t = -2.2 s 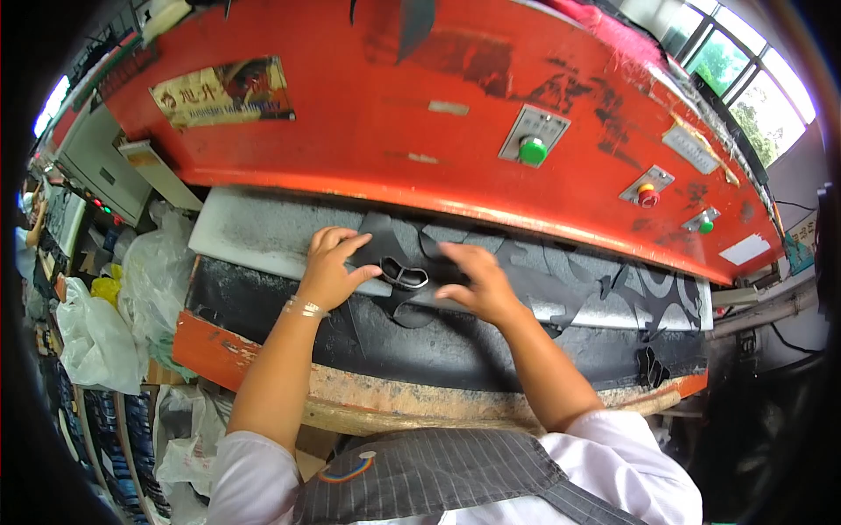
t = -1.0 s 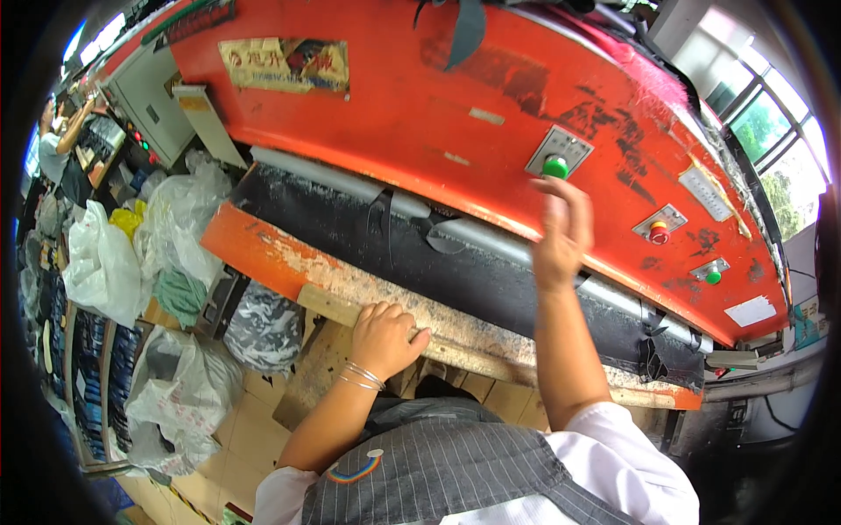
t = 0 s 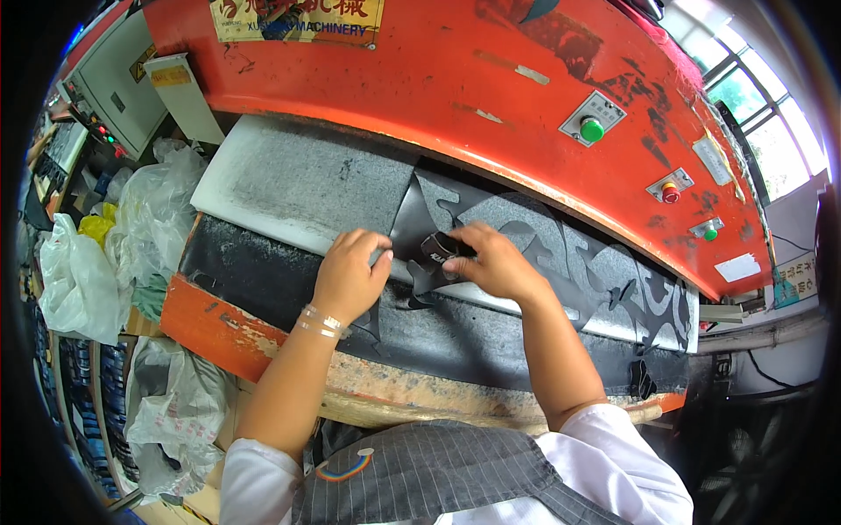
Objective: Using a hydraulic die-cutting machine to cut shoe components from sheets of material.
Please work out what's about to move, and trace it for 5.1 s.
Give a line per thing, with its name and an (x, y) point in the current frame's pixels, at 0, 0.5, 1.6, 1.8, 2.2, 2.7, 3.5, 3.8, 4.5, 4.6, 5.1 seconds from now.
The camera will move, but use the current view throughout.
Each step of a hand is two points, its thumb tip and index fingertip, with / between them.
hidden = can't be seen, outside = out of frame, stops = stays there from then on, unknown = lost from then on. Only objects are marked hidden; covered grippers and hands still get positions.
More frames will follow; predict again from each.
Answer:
small curved metal cutting die: (444, 249) (412, 226) (536, 144) (536, 144) (536, 144) (438, 172) (533, 217) (542, 211) (544, 206) stops
sliding press table with wooden handle: (427, 331) (427, 331) (427, 331) (427, 331) (497, 268) (520, 285) (520, 285) (520, 285) (520, 285) (520, 285) (547, 287)
left hand: (387, 255)/(385, 243) (393, 254)/(387, 233) (579, 187)/(558, 194) (477, 270)/(465, 268) (427, 317)/(416, 307) (408, 272)/(417, 234) (491, 225)/(502, 187) (499, 223)/(511, 184) (566, 205)/(547, 217) (542, 278)/(528, 285) (504, 342)/(494, 341)
right hand: (450, 269)/(449, 241) (419, 246)/(420, 195) (719, 225)/(726, 232) (693, 228)/(709, 227) (410, 267)/(400, 241) (405, 183)/(394, 169) (520, 240)/(532, 215) (525, 238)/(538, 209) (706, 214)/(718, 213) (686, 217)/(698, 208) (540, 244)/(545, 222)

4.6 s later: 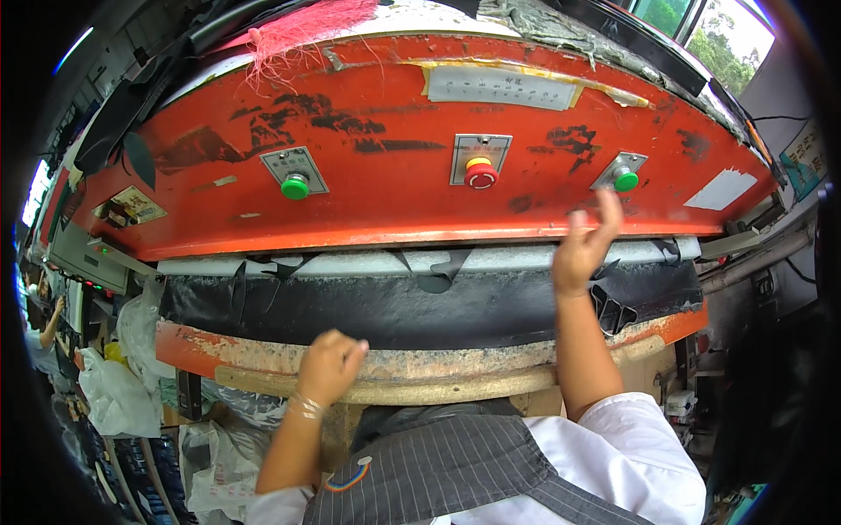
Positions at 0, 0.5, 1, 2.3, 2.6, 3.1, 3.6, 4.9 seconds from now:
small curved metal cutting die: (377, 264) (377, 259) (427, 276) hidden hidden (421, 254) (555, 248) (579, 245)
sliding press table with wooden handle: (434, 311) (427, 333) (404, 357) (404, 357) (430, 302) (473, 330) stops
left hand: (364, 347)/(357, 353) (369, 397)/(364, 395) (366, 317)/(349, 286) (379, 320)/(367, 331) (407, 372)/(403, 372) (413, 328)/(412, 314) (508, 271)/(509, 254) (404, 218)/(401, 216)
right hand: (577, 212)/(600, 190) (381, 305)/(384, 279) (424, 292)/(434, 267) (501, 282)/(515, 257) (419, 395)/(427, 370) (420, 289)/(436, 254) (553, 266)/(557, 242) (597, 248)/(610, 216)

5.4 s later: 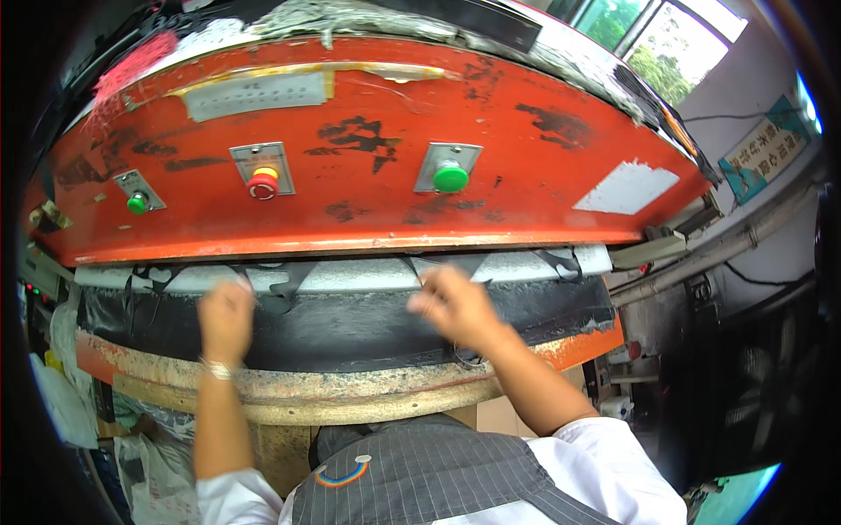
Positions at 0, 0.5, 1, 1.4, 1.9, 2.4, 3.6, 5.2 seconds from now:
small curved metal cutting die: (417, 256) (417, 256) (415, 264) (460, 271) (453, 274) (442, 250) (447, 259) (476, 250)
sliding press table with wooden handle: (348, 328) (375, 321) (378, 348) stops
left hand: (247, 283)/(241, 305) (368, 392)/(364, 392) (372, 282)/(372, 257) (422, 295)/(417, 279) (433, 293)/(428, 284) (160, 206)/(170, 202) (416, 276)/(411, 270) (191, 204)/(150, 203)
right hand: (410, 303)/(421, 280) (409, 403)/(405, 389) (399, 284)/(404, 260) (453, 295)/(445, 267) (460, 295)/(462, 267) (465, 213)/(487, 174) (449, 283)/(449, 253) (447, 205)/(466, 172)

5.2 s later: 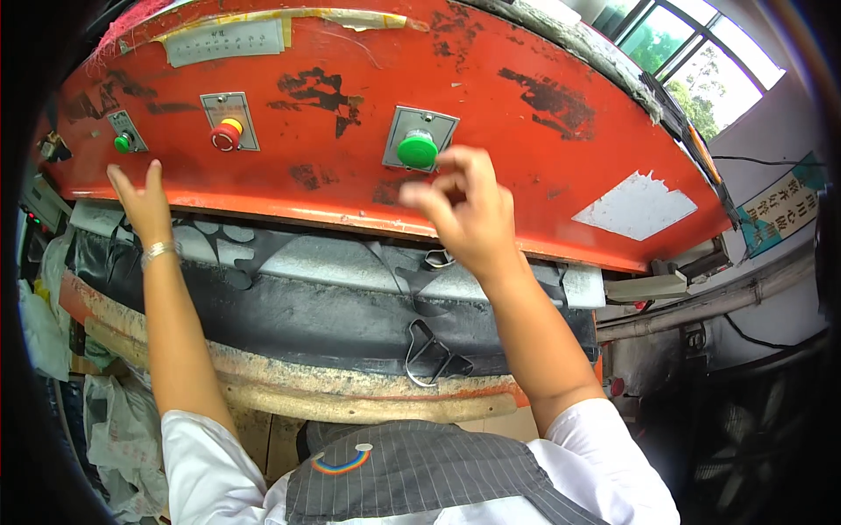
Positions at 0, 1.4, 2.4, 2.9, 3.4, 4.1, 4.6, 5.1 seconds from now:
small curved metal cutting die: (440, 259) (440, 279) (508, 273) (486, 259) (512, 241) (512, 241) (512, 241) (511, 289)
sliding press table with wooden handle: (322, 325) (322, 325) (322, 325) (322, 325) (322, 325) (359, 312) (378, 311) (358, 339)
left hand: (160, 164)/(125, 159) (411, 311)/(412, 286) (460, 286)/(466, 267) (461, 277)/(466, 241) (261, 189)/(233, 164) (341, 395)/(338, 380) (363, 378)/(352, 376) (467, 323)/(462, 290)
right hand: (413, 197)/(442, 161) (446, 297)/(447, 271) (513, 281)/(507, 260) (486, 274)/(495, 250) (483, 269)/(503, 244) (368, 416)/(366, 392) (431, 337)/(424, 321) (474, 320)/(480, 295)

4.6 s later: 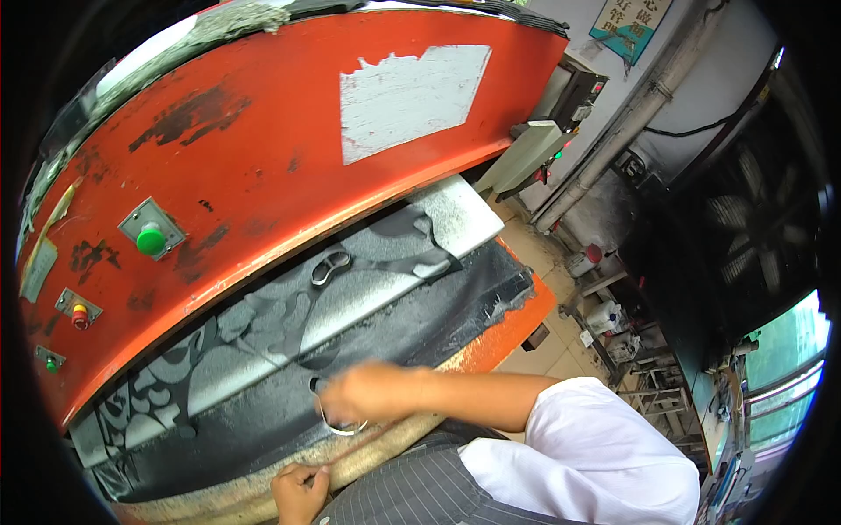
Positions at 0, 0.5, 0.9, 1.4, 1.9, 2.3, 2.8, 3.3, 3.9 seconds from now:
small curved metal cutting die: (331, 268) (357, 339) (375, 375) (394, 236) (393, 240) (377, 258) (394, 243) (403, 235) (388, 235)
stack of black cut pieces: hidden (352, 361) (357, 401) (338, 449) (280, 436) (277, 470) (276, 506) (330, 496) (328, 493)
sliding press table with wooden handle: (328, 378) (332, 410) (332, 410) (332, 410) (332, 410) (332, 410) (332, 410) (321, 405) (344, 407)
left hand: (321, 469)/(316, 469) (362, 378)/(340, 349) (362, 402)/(347, 387) (327, 436)/(321, 433) (272, 426)/(272, 419) (96, 418)/(94, 416) (273, 497)/(272, 494) (338, 489)/(334, 490) (336, 483)/(333, 481)
right hand: (340, 410)/(329, 397) (366, 370)/(358, 343) (375, 404)/(370, 392) (397, 252)/(401, 224) (405, 263)/(405, 229) (263, 315)/(269, 258) (277, 395)/(278, 371) (391, 246)/(413, 232) (385, 250)/(398, 232)

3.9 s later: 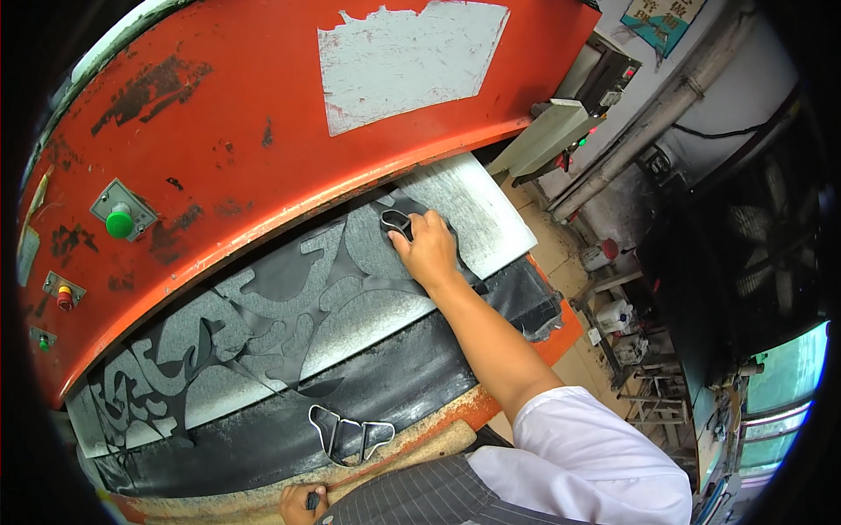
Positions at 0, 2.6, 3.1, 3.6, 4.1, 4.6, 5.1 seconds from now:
small curved metal cutting die: (397, 223) (499, 176) outside (281, 512) outside stops
black leather sheet with cutouts: (263, 322) (263, 322) (263, 322) (263, 322) (263, 322) (225, 350) (243, 346)
stack of black cut pieces: (313, 500) (332, 492) outside outside hidden hidden hidden
sliding press table with wooden handle: (335, 400) (248, 444) stops
left hand: (322, 492)/(319, 488) (332, 493)/(330, 493) outside outside outside (107, 431)/(108, 433) (100, 397)/(104, 407)
right hand: (392, 240)/(410, 221) (469, 182)/(467, 172) outside (288, 499)/(267, 489) outside/(252, 523) (319, 306)/(354, 282) (330, 289)/(359, 297)

